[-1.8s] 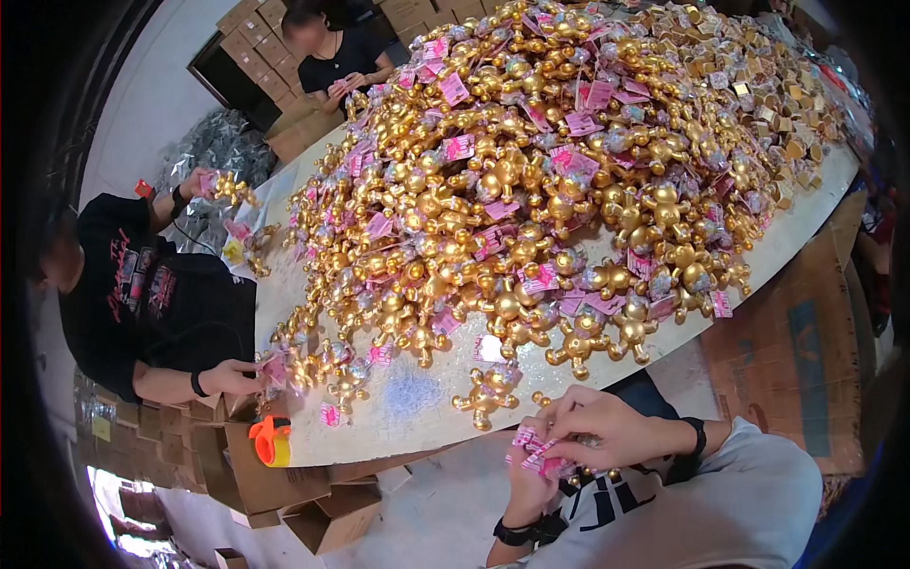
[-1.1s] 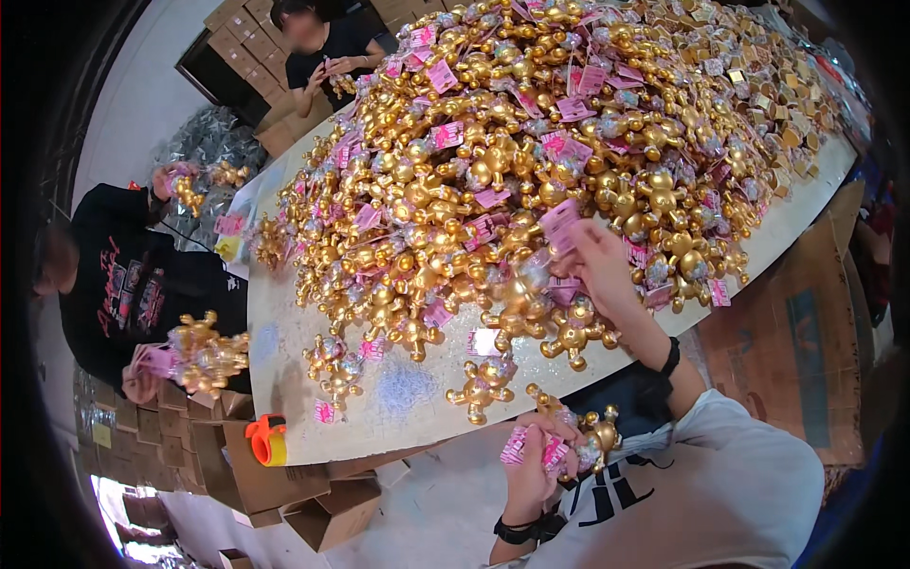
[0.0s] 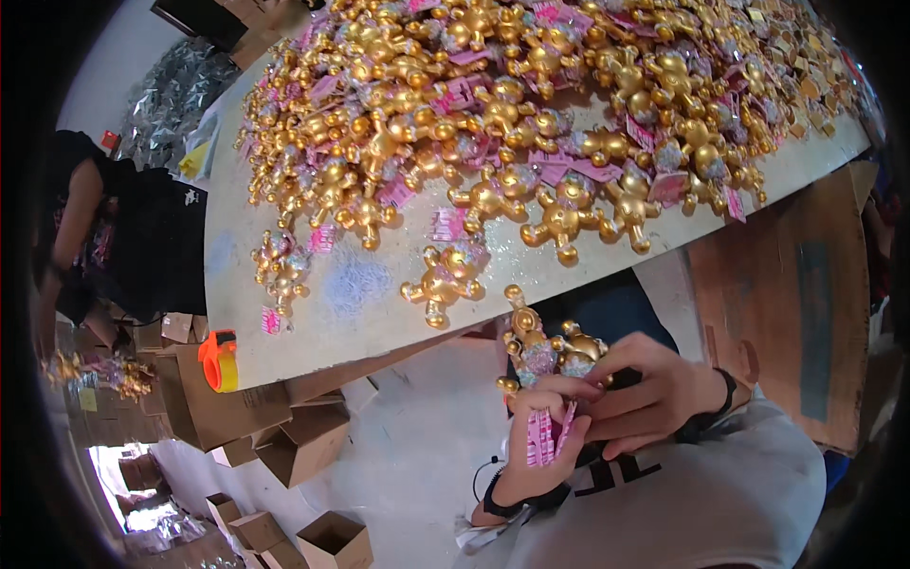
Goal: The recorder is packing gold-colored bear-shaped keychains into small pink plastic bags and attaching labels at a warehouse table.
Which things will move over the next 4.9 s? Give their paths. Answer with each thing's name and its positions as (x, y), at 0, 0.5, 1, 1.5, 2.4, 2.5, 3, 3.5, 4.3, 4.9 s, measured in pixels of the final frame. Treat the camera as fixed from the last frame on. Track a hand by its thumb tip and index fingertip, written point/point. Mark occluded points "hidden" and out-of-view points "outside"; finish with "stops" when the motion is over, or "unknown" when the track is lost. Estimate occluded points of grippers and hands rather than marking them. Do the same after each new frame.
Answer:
bunch of gold bear keychains with pink tags: (549, 373) (565, 385) (559, 379) (562, 389) (536, 378) (518, 367) (491, 395) (491, 430) (499, 408) (481, 418)
gold bear keychain with pink tag: (564, 218) (564, 218) (564, 218) (564, 218) (611, 430) hidden hidden hidden hidden hidden
left hand: (585, 414)/(558, 406) (606, 412)/(567, 367) (598, 399)/(567, 359) (591, 402)/(577, 402) (529, 385)/(561, 384) (511, 401)/(555, 370) (553, 417)/(533, 368) (558, 427)/(557, 406) (574, 412)/(570, 396) (542, 418)/(526, 395)
right hand: (604, 454)/(593, 428) (608, 415)/(588, 420) (607, 417)/(588, 421) (618, 192)/(611, 175) (659, 444)/(636, 452) (567, 438)/(531, 427) (535, 421)/(504, 411) (540, 445)/(517, 449) (554, 421)/(531, 424) (523, 428)/(501, 426)

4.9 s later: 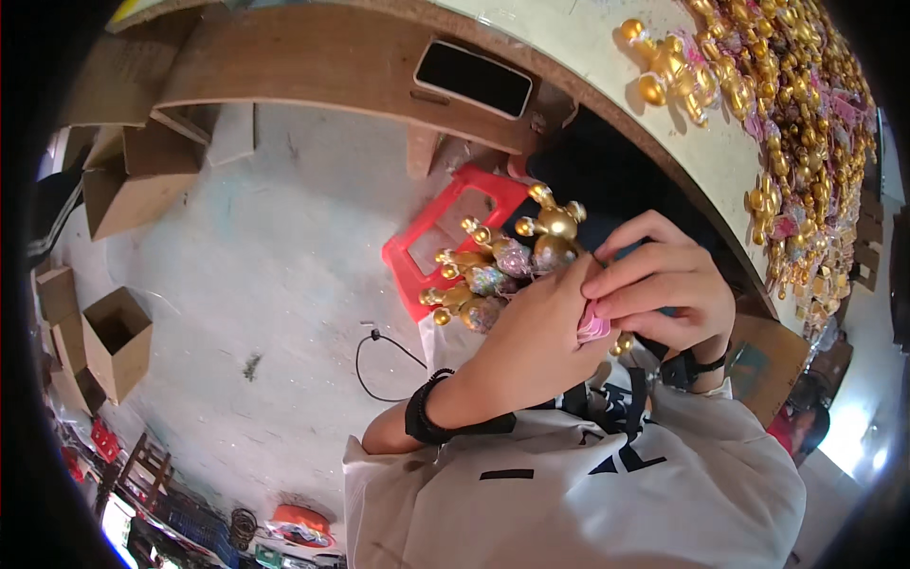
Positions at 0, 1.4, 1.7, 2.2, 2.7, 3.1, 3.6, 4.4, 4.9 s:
bunch of gold bear keychains with pink tags: (515, 270) (561, 318) (578, 343) (605, 326) (592, 332) (657, 303) (695, 257) (736, 246) (733, 249)
thin white tie string: hidden hidden hidden hidden hidden outside (773, 343) (736, 305) (742, 315)
left hand: (610, 324)/(604, 280) (531, 331)/(528, 335) (559, 362)/(540, 336) (586, 403)/(588, 316) (493, 237)/(513, 332) (536, 173)/(645, 220) (639, 159)/(676, 237) (764, 288)/(693, 271) (734, 260)/(682, 266)
right hand: (622, 329)/(607, 311) (609, 376)/(602, 364) (600, 394)/(611, 364) (563, 393)/(595, 369) (573, 14)/(569, 9) outside (755, 350)/(796, 344) (727, 325)/(746, 315) (734, 332)/(751, 321)

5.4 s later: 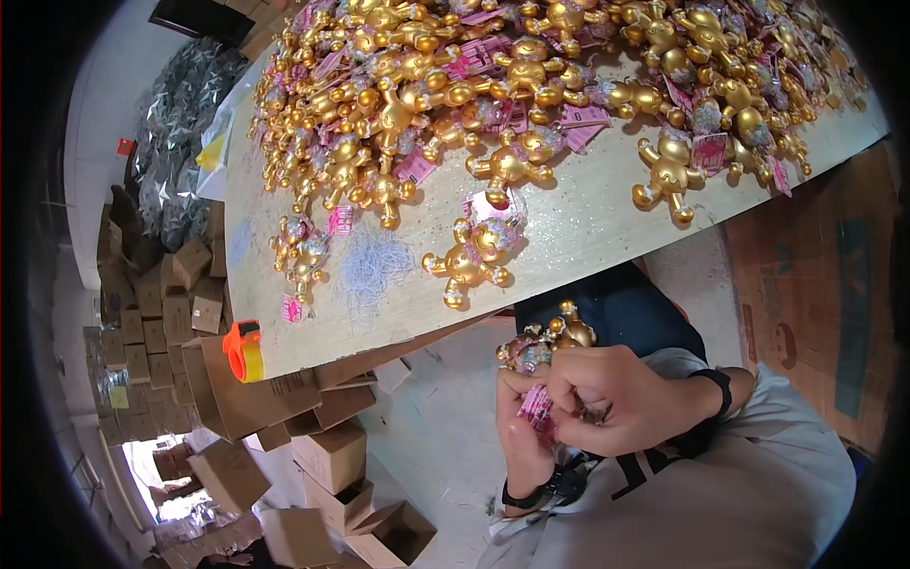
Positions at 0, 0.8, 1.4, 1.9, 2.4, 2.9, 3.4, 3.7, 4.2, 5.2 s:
bunch of gold bear keychains with pink tags: (545, 363) (544, 354) (535, 401) (530, 400) (579, 379) (578, 364) (576, 384) (577, 371) (567, 355) (607, 361)
thin white tie string: (555, 413) (595, 352) (613, 321) (631, 335) (694, 331) hidden hidden hidden hidden hidden
left hand: (497, 426)/(538, 388) (539, 406)/(553, 398) (506, 387)/(523, 392) (493, 406)/(519, 405) (578, 392)/(590, 403) (617, 437)/(629, 400) (660, 477)/(657, 477) (646, 406)/(644, 400) (607, 463)/(610, 458) (568, 440)/(595, 420)
right hand: (560, 420)/(573, 405) (582, 413)/(563, 404) (643, 302)/(640, 295) (688, 297)/(677, 305) (746, 313)/(742, 319) (742, 362)/(726, 363) (635, 439)/(602, 429) (688, 383)/(674, 402) (663, 352)/(664, 372) (623, 421)/(626, 429)

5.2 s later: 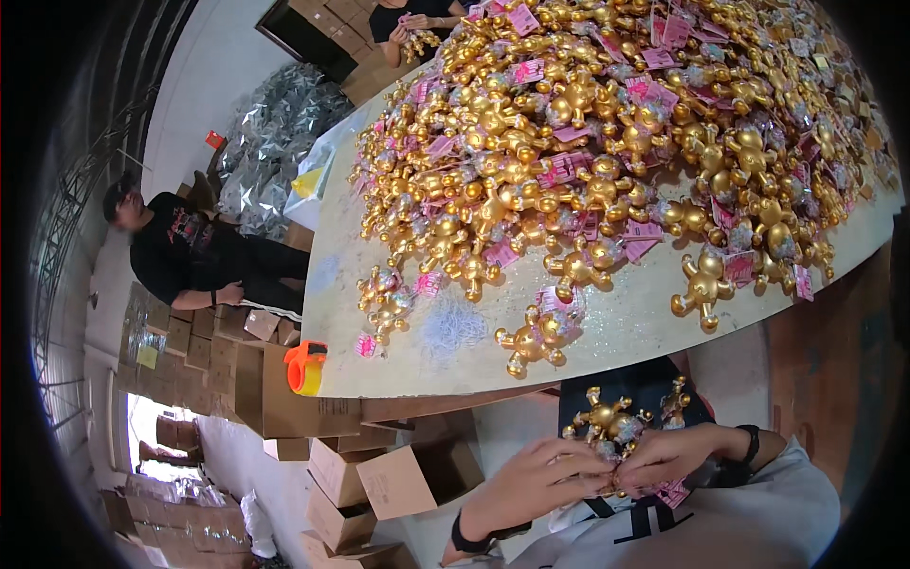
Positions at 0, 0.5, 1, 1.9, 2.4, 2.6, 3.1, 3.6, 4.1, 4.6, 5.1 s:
bunch of gold bear keychains with pink tags: (628, 434) (647, 430) (644, 428) (642, 419) (644, 415) (641, 411) (650, 408) (655, 413) (571, 493) (317, 318) (339, 301)
left hand: (583, 492)/(608, 479) (526, 497)/(534, 492) (542, 473)/(538, 464) (551, 479)/(552, 473) (530, 471)/(523, 475) (580, 463)/(574, 448) (625, 487)/(611, 471) (619, 503)/(608, 502) (270, 556)/(298, 563) (165, 304)/(181, 313) (565, 394)/(579, 390)
right hand: (631, 485)/(633, 494) (656, 486)/(653, 486) (655, 469)/(651, 466) (644, 450)/(646, 447) (651, 450)/(651, 446) (628, 474)/(625, 466) (623, 493)/(626, 483) (633, 509)/(636, 497) (621, 469)/(602, 453) (604, 477)/(576, 466) (615, 463)/(595, 453)

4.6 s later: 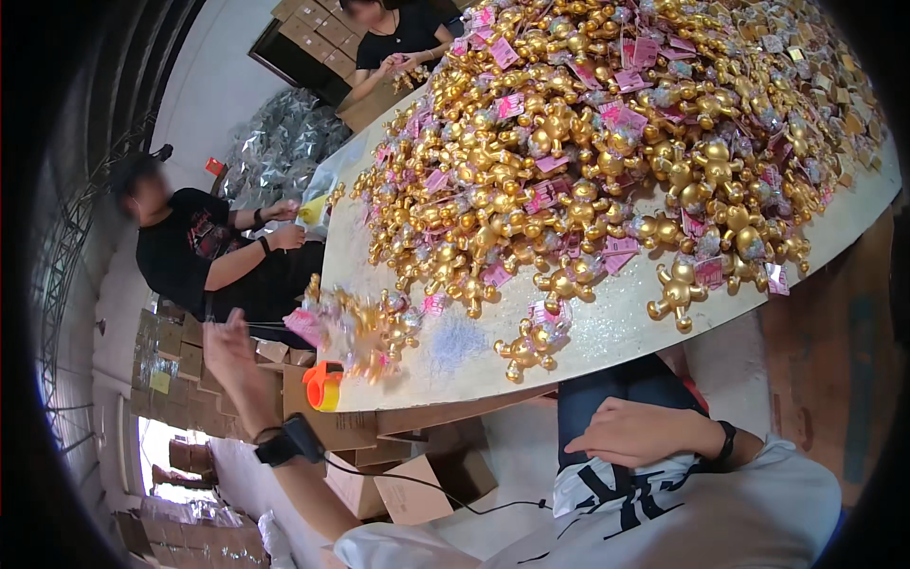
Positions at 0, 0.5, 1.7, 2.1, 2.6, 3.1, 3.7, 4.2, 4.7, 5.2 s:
bunch of gold bear keychains with pink tags: (346, 330) (365, 315) stops
gold bear keychain with pink tag: hidden hidden hidden hidden (511, 178) (561, 130) (620, 206) (643, 238) (659, 298) (662, 427)
small bunch of gold bear keychains: hidden hidden hidden hidden hidden hidden (487, 197) (464, 192) (499, 372) (609, 418)
left hand: (207, 323)/(222, 331) (560, 388)/(573, 384) (667, 374)/(663, 358) (645, 351)/(637, 329) (550, 446)/(552, 435) (548, 369)/(553, 360) (478, 210)/(471, 175) (423, 144)/(419, 137) (284, 324)/(272, 317) (609, 400)/(621, 380)
right hand: (596, 460)/(571, 450) (598, 443)/(579, 434) (571, 271)/(561, 267) (528, 249)/(527, 243) (505, 201)/(502, 160) (576, 139)/(587, 120) (634, 223)/(637, 201) (653, 257)/(658, 235) (698, 308)/(674, 292) (712, 425)/(630, 394)

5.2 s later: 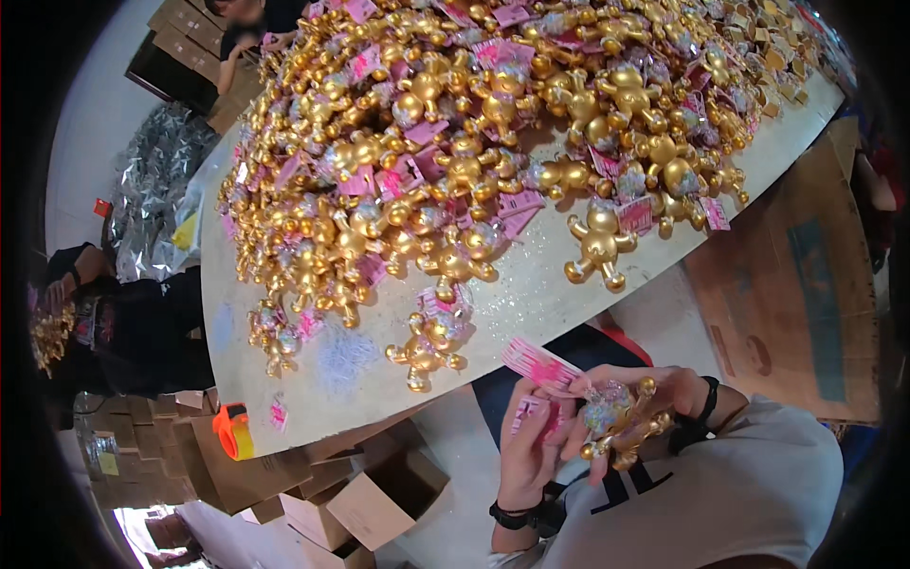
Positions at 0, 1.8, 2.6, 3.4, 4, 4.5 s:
small bunch of gold bear keychains: (547, 424) (570, 403) (570, 403) (570, 412) (587, 412) (585, 412)
gold bear keychain with pink tag: (674, 188) (681, 192) (699, 167) hidden hidden hidden
gold bear keychain with pink tag: hidden hidden hidden (672, 208) (666, 199) (678, 143)
left hand: (541, 403)/(548, 374) (549, 392)/(547, 413) (582, 408)/(554, 402) (563, 464)/(569, 404) (581, 416)/(589, 412) (573, 407)/(554, 388)
right hand: (690, 408)/(566, 391) (716, 231)/(726, 208) (807, 159)/(791, 137) (609, 463)/(603, 450) (638, 221)/(634, 195) (735, 113)/(733, 109)

